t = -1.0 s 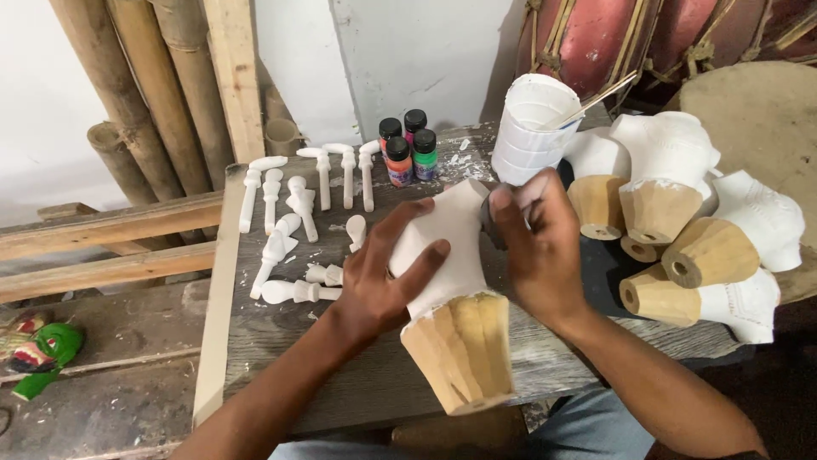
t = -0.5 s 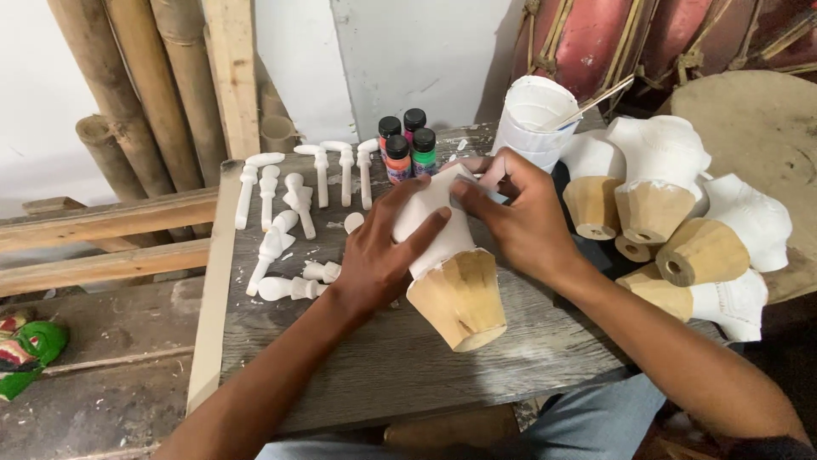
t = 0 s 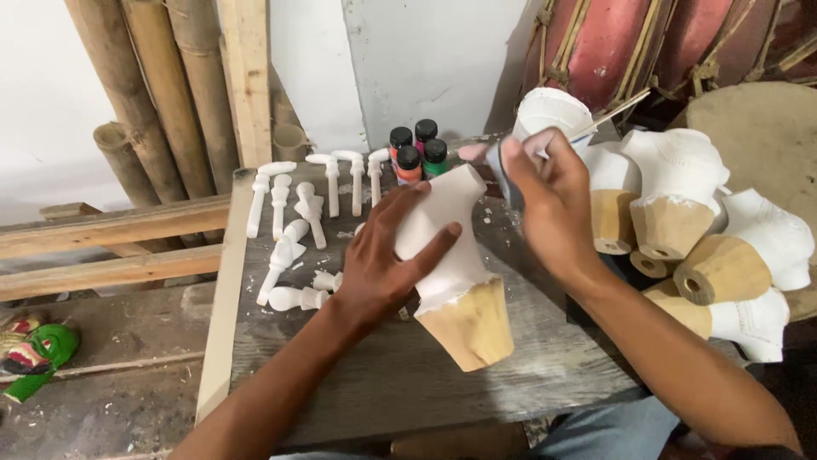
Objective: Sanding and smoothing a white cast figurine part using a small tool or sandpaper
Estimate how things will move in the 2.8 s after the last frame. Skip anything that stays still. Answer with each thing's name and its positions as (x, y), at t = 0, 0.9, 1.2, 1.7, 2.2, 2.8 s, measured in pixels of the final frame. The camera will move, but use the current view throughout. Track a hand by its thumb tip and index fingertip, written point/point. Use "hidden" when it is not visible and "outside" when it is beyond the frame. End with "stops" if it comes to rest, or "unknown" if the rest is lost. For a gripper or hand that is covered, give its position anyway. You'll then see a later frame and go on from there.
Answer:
white wooden puppet torso: (453, 266) (450, 262) (454, 239) (443, 225) (425, 235) (422, 237)
small gray sandpaper piece: (502, 176) (482, 200) (505, 183) (485, 187) (542, 184) (472, 253)
left hand: (427, 232)/(450, 219) (426, 225)/(420, 188) (404, 219)/(379, 163) (473, 250)/(443, 212) (466, 253)/(432, 218) (449, 266)/(408, 206)
right hand: (507, 137)/(510, 162) (480, 172)/(498, 199) (519, 166)/(530, 191) (482, 169)/(503, 186) (542, 168)/(561, 179) (458, 266)/(459, 256)

